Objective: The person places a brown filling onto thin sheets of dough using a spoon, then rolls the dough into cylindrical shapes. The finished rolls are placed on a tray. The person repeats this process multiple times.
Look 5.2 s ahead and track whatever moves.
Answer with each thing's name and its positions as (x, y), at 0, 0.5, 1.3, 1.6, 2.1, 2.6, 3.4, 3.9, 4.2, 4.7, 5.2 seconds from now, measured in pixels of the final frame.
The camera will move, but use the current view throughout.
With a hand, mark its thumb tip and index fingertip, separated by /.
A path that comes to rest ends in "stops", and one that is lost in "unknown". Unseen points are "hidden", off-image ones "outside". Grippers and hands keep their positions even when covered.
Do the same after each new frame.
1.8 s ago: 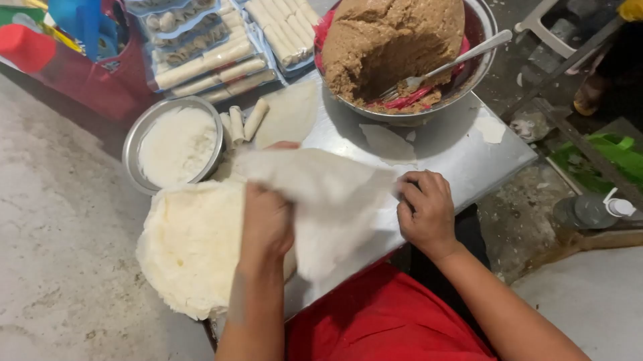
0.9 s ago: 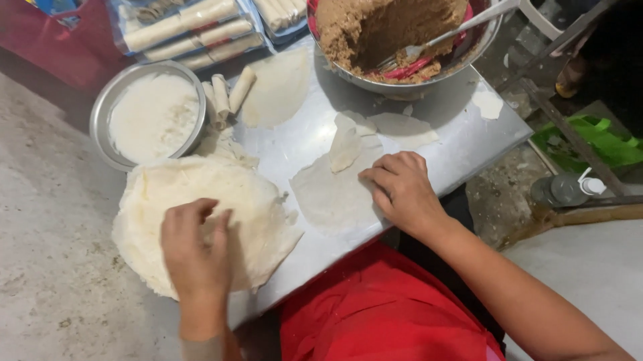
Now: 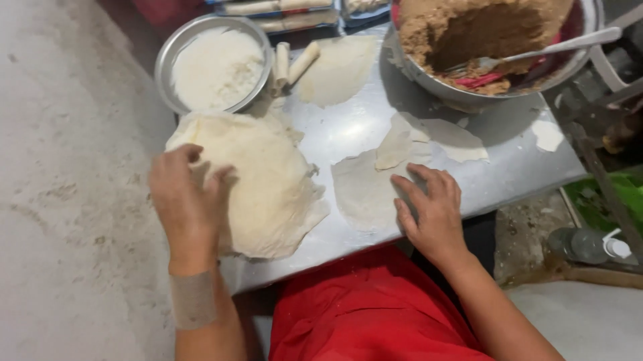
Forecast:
thin dough wrapper for one roll: (372, 185) (372, 185) (382, 179) (375, 183) (373, 190) (375, 189) (377, 193) (389, 174) stops
round pale dough sheet: (246, 186) (228, 183) stops
torn dough scrap: (455, 139) (455, 139) (455, 139) (455, 139) (455, 139) (455, 139) (455, 139) (455, 139) (462, 127) (455, 114) (489, 152)
left hand: (227, 168)/(201, 155) (353, 161)/(353, 145) (353, 127)/(352, 122) (359, 154)/(352, 127) (371, 150)/(362, 132) (366, 150)/(355, 149) (363, 156)/(371, 133) (359, 195)/(353, 163) (360, 195)/(358, 167) (359, 195)/(357, 168) (354, 194)/(357, 170)
right hand: (399, 200)/(393, 181) (407, 202)/(391, 184) (414, 194)/(401, 175) (389, 163)/(375, 138) (372, 166)/(367, 137) (374, 167)/(371, 135) (376, 167)/(371, 135) (427, 146)/(421, 117) (459, 148)/(440, 136) (451, 120)/(456, 116) (562, 40)/(566, 34)

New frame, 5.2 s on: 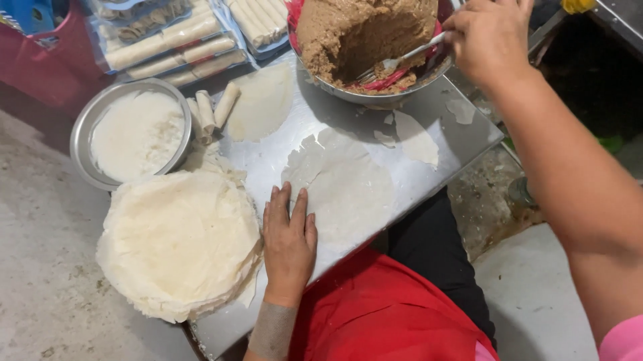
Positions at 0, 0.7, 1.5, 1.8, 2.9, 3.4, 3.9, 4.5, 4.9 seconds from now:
metal fork: (417, 51) (356, 33) (397, 41) (406, 73) (419, 105) (377, 208) (398, 190) (386, 203) (396, 194)
dollop of brown filling: hidden hidden (350, 48) (355, 77) (366, 114) (344, 226) (345, 224) (351, 223) (351, 222)
left hand: (308, 215)/(303, 192) (305, 218)/(303, 197) (305, 219)/(303, 198) (305, 218)/(303, 197) (304, 221)/(301, 200) (334, 247)/(331, 245) stops
right hand: (443, 29)/(445, 23) (397, 9)/(375, 21) (429, 31)/(409, 32) (421, 69)/(405, 64) (452, 99)/(435, 97) (405, 199)/(386, 201) (436, 180)/(415, 182) (413, 192)/(401, 194) (425, 181)/(409, 185)

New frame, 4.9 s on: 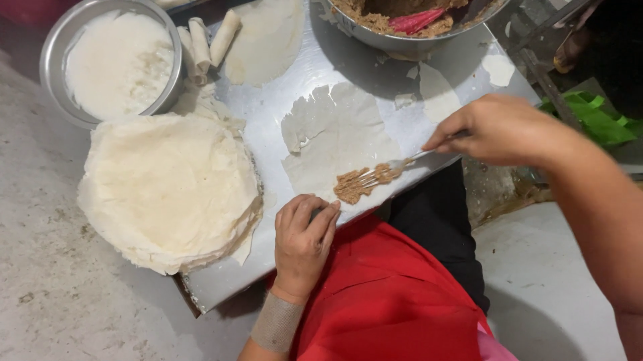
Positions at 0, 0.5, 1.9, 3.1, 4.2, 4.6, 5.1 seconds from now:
thin dough wrapper for one roll: (339, 146) (339, 146) (339, 150) (340, 151) (358, 146) (378, 157) (367, 149)
metal fork: (414, 157) hidden outside stops
left hand: (336, 208)/(334, 205) (337, 209)/(333, 207) (330, 185)/(323, 169) (310, 178)/(313, 177) (345, 170)/(349, 162) (357, 171)/(361, 165) (367, 176)/(372, 170)

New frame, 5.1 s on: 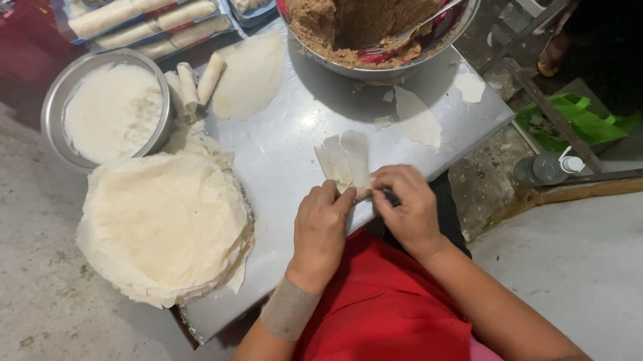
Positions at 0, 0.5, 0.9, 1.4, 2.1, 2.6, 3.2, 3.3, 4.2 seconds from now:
thin dough wrapper for one roll: (349, 172) (345, 174) (339, 170) (341, 165) (341, 173) (339, 180) (331, 188) stops
left hand: (348, 200)/(353, 194) (354, 202)/(350, 193) (344, 189)/(338, 186) (337, 180)/(334, 172) (339, 193)/(331, 176) (335, 188)/(331, 182) (333, 195)/(325, 192) (330, 194)/(321, 190) (319, 203)/(327, 198)
right hand: (370, 182)/(373, 186) (357, 190)/(356, 186) (350, 179)/(356, 177) (351, 169)/(354, 165) (352, 181)/(354, 177) (347, 187)/(347, 178) (330, 176)/(329, 172) (330, 174)/(328, 172) (183, 129)/(192, 124)

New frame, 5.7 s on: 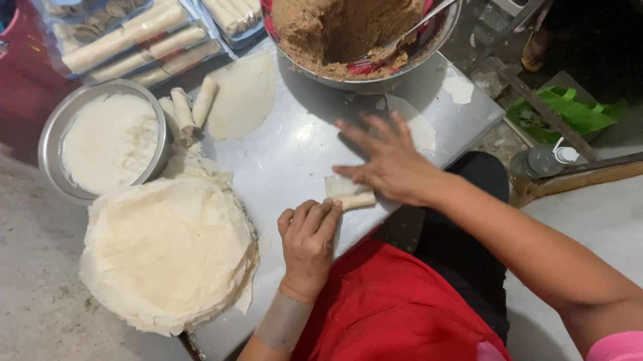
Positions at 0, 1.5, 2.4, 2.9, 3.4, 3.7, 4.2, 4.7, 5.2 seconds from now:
thin dough wrapper for one roll: (351, 197) (337, 194) (361, 183) (369, 181) (371, 189) (372, 190) (370, 191) (359, 192) (349, 191)
left hand: (338, 210)/(341, 205) (335, 185)/(335, 188) (344, 192)/(345, 178) (360, 193)/(363, 176) (363, 197)/(366, 186) (366, 197)/(368, 188) (365, 200)/(360, 193) (361, 191)/(358, 191) (344, 181)/(342, 187)
right hand: (353, 193)/(333, 181) (340, 190)/(344, 188) (371, 193)/(374, 173) (368, 185)/(365, 171) (376, 180)/(374, 182) (376, 177)/(373, 184) (371, 198)/(372, 191) (362, 192)/(364, 188) (354, 190)/(358, 185)

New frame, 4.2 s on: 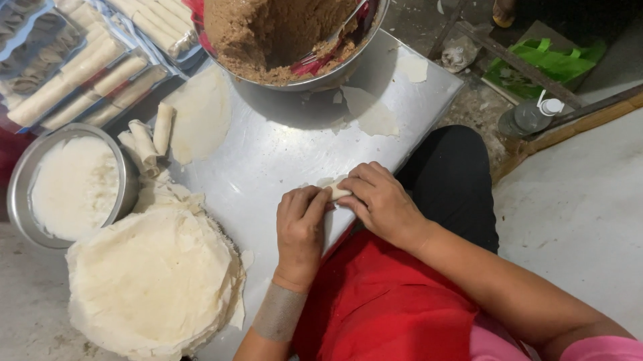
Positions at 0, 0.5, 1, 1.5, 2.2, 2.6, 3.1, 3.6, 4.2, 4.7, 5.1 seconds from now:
thin dough wrapper for one roll: (338, 190) (328, 191) (319, 192) (313, 194) (314, 191) (322, 185) (330, 197) (331, 215) (337, 219) (330, 222) (308, 191)
left hand: (334, 200)/(329, 193) (331, 190)/(329, 190) (313, 183)/(313, 189) (302, 184)/(305, 190) (309, 188)/(308, 190) (315, 192)/(310, 176) (320, 207)/(318, 186) (334, 230)/(322, 204) (330, 226)/(326, 213) (318, 226)/(317, 215) (287, 209)/(281, 199)
right hand: (339, 197)/(339, 189) (329, 192)/(332, 188) (321, 192)/(325, 185) (320, 192)/(321, 192) (312, 190)/(315, 187) (321, 191)/(321, 177) (342, 188)/(331, 181) (344, 216)/(332, 198) (339, 222)/(328, 209) (341, 214)/(331, 205) (336, 170)/(325, 165)

